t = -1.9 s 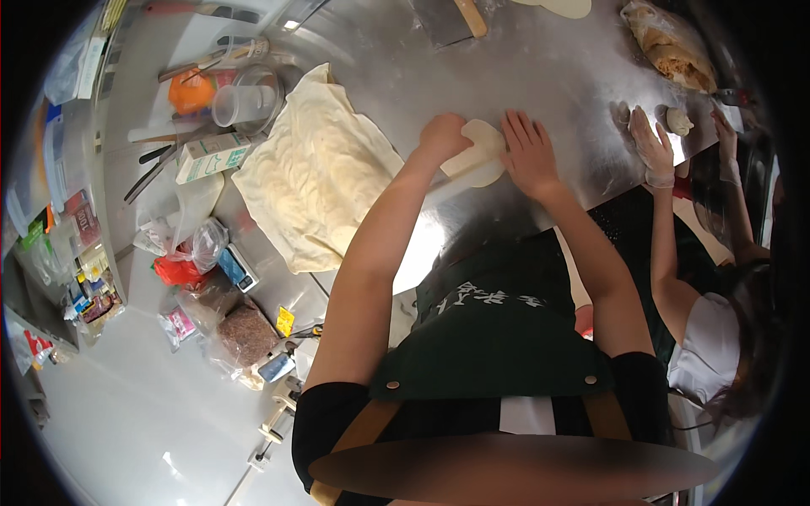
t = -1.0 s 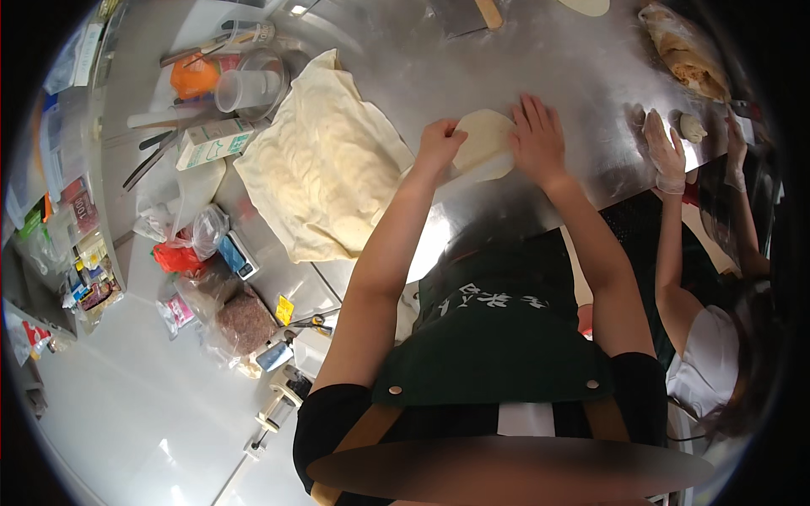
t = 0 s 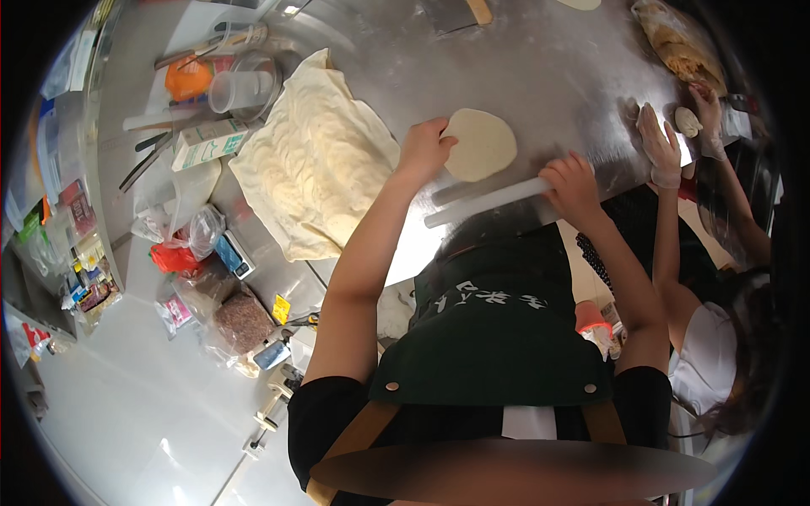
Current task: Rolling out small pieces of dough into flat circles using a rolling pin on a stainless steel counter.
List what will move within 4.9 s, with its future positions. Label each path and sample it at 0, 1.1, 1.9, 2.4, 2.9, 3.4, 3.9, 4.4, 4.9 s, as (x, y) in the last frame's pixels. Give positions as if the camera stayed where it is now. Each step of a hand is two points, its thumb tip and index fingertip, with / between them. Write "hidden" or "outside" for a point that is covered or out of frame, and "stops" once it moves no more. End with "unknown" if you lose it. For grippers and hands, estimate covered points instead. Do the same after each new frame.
white rolling pin: (500, 197) (487, 184) (487, 158) (487, 131) (498, 198) (483, 158) (485, 153) (492, 199) (477, 156)
left hand: (454, 142)/(447, 135) (460, 133)/(457, 121) (457, 129)/(448, 118) (465, 131)/(459, 120) (476, 157)/(468, 149) (458, 128)/(452, 117) (466, 126)/(462, 115) (460, 138)/(455, 131) (451, 125)/(450, 115)
right hand: (545, 193)/(543, 175) (520, 174)/(523, 145) (511, 156)/(506, 135) (485, 108)/(486, 75) (543, 195)/(539, 178) (494, 135)/(494, 109) (494, 121)/(495, 89) (545, 190)/(540, 172) (498, 116)/(500, 90)

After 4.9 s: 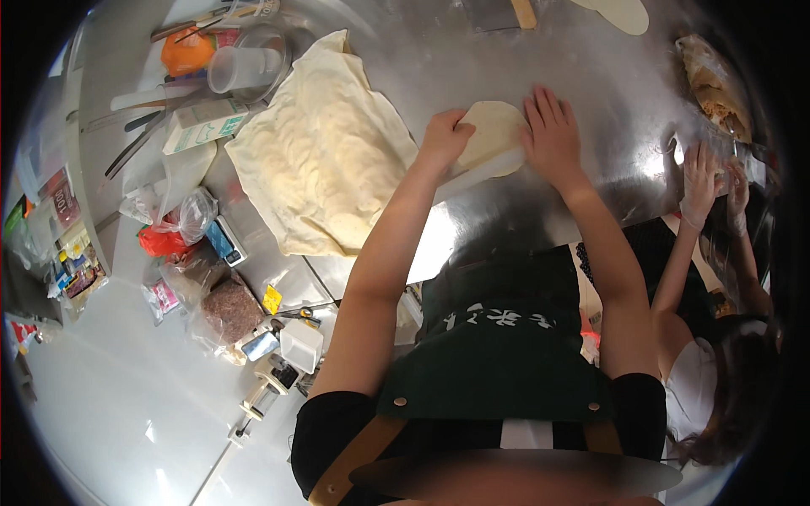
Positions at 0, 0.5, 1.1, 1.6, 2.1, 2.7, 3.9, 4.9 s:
white rolling pin: (496, 166) (495, 171) (511, 201) (500, 172) (502, 178) (498, 182) (512, 209) (507, 197)
left hand: (472, 129)/(472, 117) (479, 129)/(473, 115) (471, 143)/(471, 132) (466, 137)/(466, 124) (481, 132)/(476, 120) (458, 143)/(455, 131) (471, 155)/(463, 143) (480, 138)/(472, 129)
right hand: (523, 127)/(530, 101) (524, 145)/(530, 110) (566, 196)/(562, 180) (526, 146)/(533, 116) (534, 162)/(539, 129) (543, 179)/(541, 158) (565, 206)/(566, 188) (543, 191)/(549, 157)

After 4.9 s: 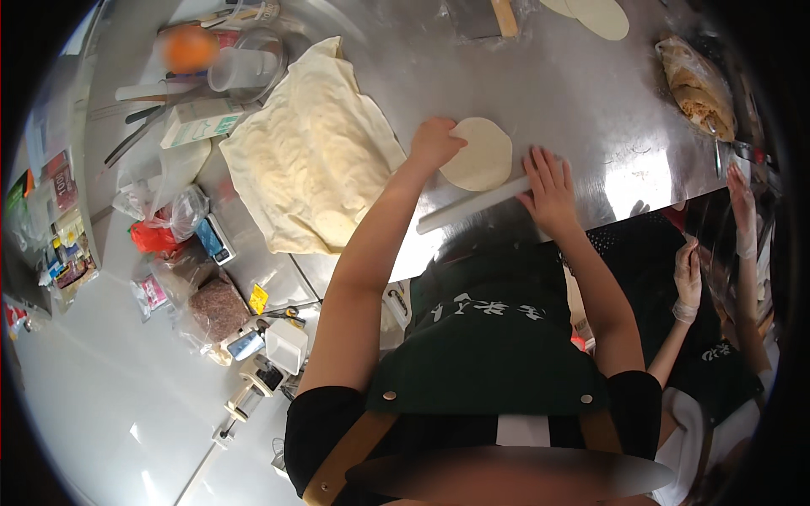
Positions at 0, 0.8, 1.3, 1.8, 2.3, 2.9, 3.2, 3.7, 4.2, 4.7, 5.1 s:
white rolling pin: (489, 199) (512, 218) (488, 216) (504, 198) (509, 185) (503, 182) (501, 184) (494, 158) (515, 54) stops
large flat dough circle: (477, 154) (633, 73) (630, 49) stops
cream cloth cover: (311, 151) (311, 151) (311, 151) (332, 149) (319, 155) (317, 153) (317, 153) (317, 153) (315, 144) (305, 160) (312, 147)
left hand: (463, 143)/(455, 134) (634, 74)/(624, 53) (432, 163)/(425, 153) (315, 232)/(307, 243) (326, 212)/(336, 213) (351, 213)/(333, 207) (343, 206)/(336, 208) (340, 203)/(336, 204) (321, 193)/(321, 187) (353, 210)/(332, 201) (349, 207)/(338, 206)
right hand: (523, 193)/(529, 160) (521, 222)/(528, 205) (527, 216)/(532, 202) (553, 199)/(556, 179) (557, 195)/(562, 176) (554, 192)/(557, 174) (551, 194)/(555, 173) (548, 185)/(555, 163) (388, 186)/(375, 174) (372, 207)/(362, 199) (380, 162)/(379, 145)

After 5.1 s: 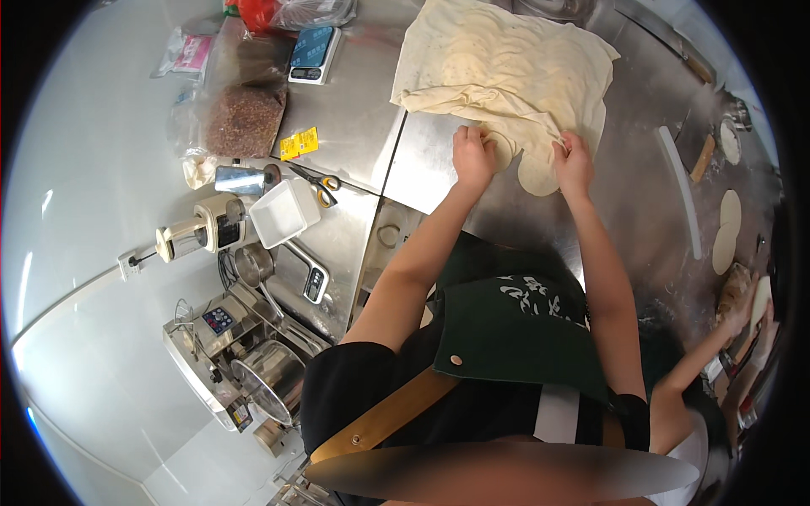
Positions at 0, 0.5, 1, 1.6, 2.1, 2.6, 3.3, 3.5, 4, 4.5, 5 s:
white rolling pin: (685, 190) (685, 190) (685, 190) (685, 190) (679, 189) (658, 210) (622, 99) stops
small dough disc: (496, 151) (488, 164) (422, 172) (431, 149) (563, 166) (590, 189) (548, 175) (540, 179) (546, 168) (528, 180) (519, 175)
cream cloth cover: (506, 76) (506, 91) (505, 94) (497, 97) (495, 84) stops
left hand: (488, 145)/(482, 136) (477, 174)/(482, 164) (417, 173)/(416, 170) (421, 150)/(418, 148) (565, 164)/(563, 159) (602, 186)/(599, 177) (554, 173)/(551, 166) (546, 177)/(542, 171) (548, 167)/(544, 159) (530, 184)/(529, 178) (523, 180)/(522, 173)
right hand: (552, 144)/(562, 133) (545, 192)/(544, 186) (529, 210)/(532, 203) (465, 185)/(457, 172) (679, 209)/(685, 199) (645, 243)/(656, 234) (718, 144)/(717, 138) (709, 135)/(706, 131) (666, 188)/(665, 187) (627, 220)/(628, 214) (617, 251)/(617, 248)

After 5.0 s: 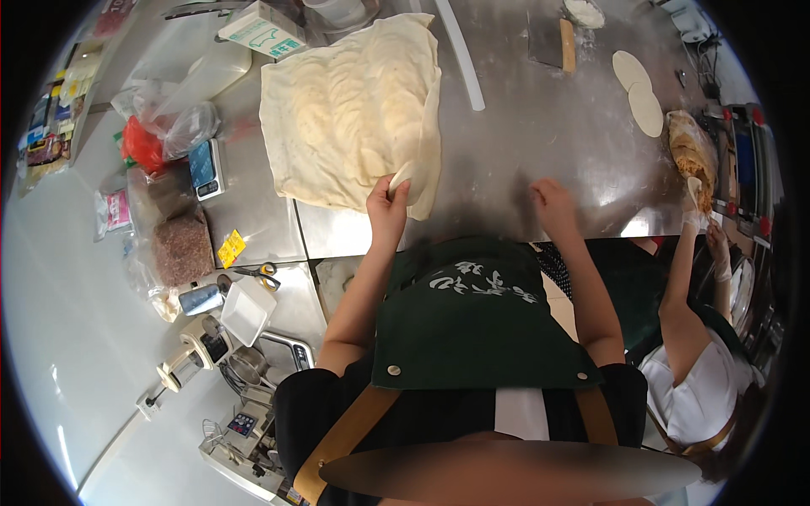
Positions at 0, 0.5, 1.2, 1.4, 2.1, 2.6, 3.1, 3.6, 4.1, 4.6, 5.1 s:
white rolling pin: (459, 47) (459, 47) (555, 106) (578, 163) (533, 150) (527, 153) (531, 173) (534, 153) (529, 162) (538, 184) (532, 159)
small dough disc: (408, 178) (407, 172) (492, 171) (511, 153) (508, 138) (510, 138) (514, 149) (504, 144) (503, 148) (515, 154) (507, 146)
left hand: (407, 182)/(405, 176) (404, 171)/(403, 167) (489, 167)/(487, 158) (508, 151)/(502, 144) (502, 133)/(500, 125) (504, 125)/(505, 116) (509, 142)/(511, 134) (489, 137)/(490, 129) (499, 132)/(501, 123) (508, 149)/(509, 141) (493, 138)/(497, 128)
right hand: (537, 187)/(536, 184) (498, 131)/(497, 119) (552, 141)/(559, 129) (576, 189)/(582, 174) (539, 155)/(538, 140) (535, 131)/(547, 110) (533, 182)/(539, 158) (530, 159)/(536, 138) (527, 143)/(539, 120) (537, 193)/(541, 172) (525, 158)/(533, 137)

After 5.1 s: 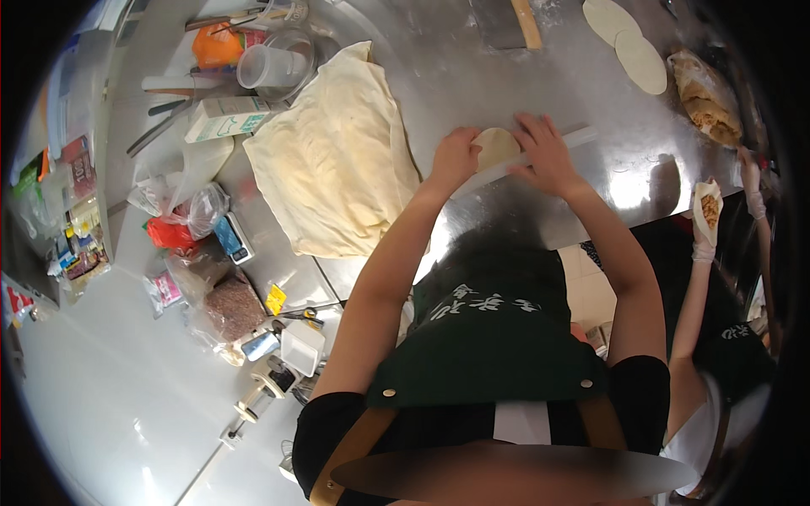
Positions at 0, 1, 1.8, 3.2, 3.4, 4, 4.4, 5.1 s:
white rolling pin: (521, 161) (529, 182) (520, 175) (517, 155) (517, 167) (536, 197) (516, 163) (515, 152)
small dough disc: (495, 151) (505, 164) (496, 157) (492, 153) (491, 151) (495, 154) (489, 153) (492, 159)
left hand: (477, 146)/(479, 134) (491, 164)/(493, 154) (485, 150)/(485, 139) (490, 142)/(489, 132) (493, 142)/(489, 130) (478, 152)/(478, 145) (473, 153)/(472, 144) (492, 147)/(490, 141)
right hand: (516, 160)/(518, 134) (538, 189)/(537, 166) (523, 161)/(528, 134) (511, 124)/(519, 95) (515, 140)/(526, 112) (550, 206)/(548, 187) (517, 163)/(518, 139) (505, 122)/(510, 94)

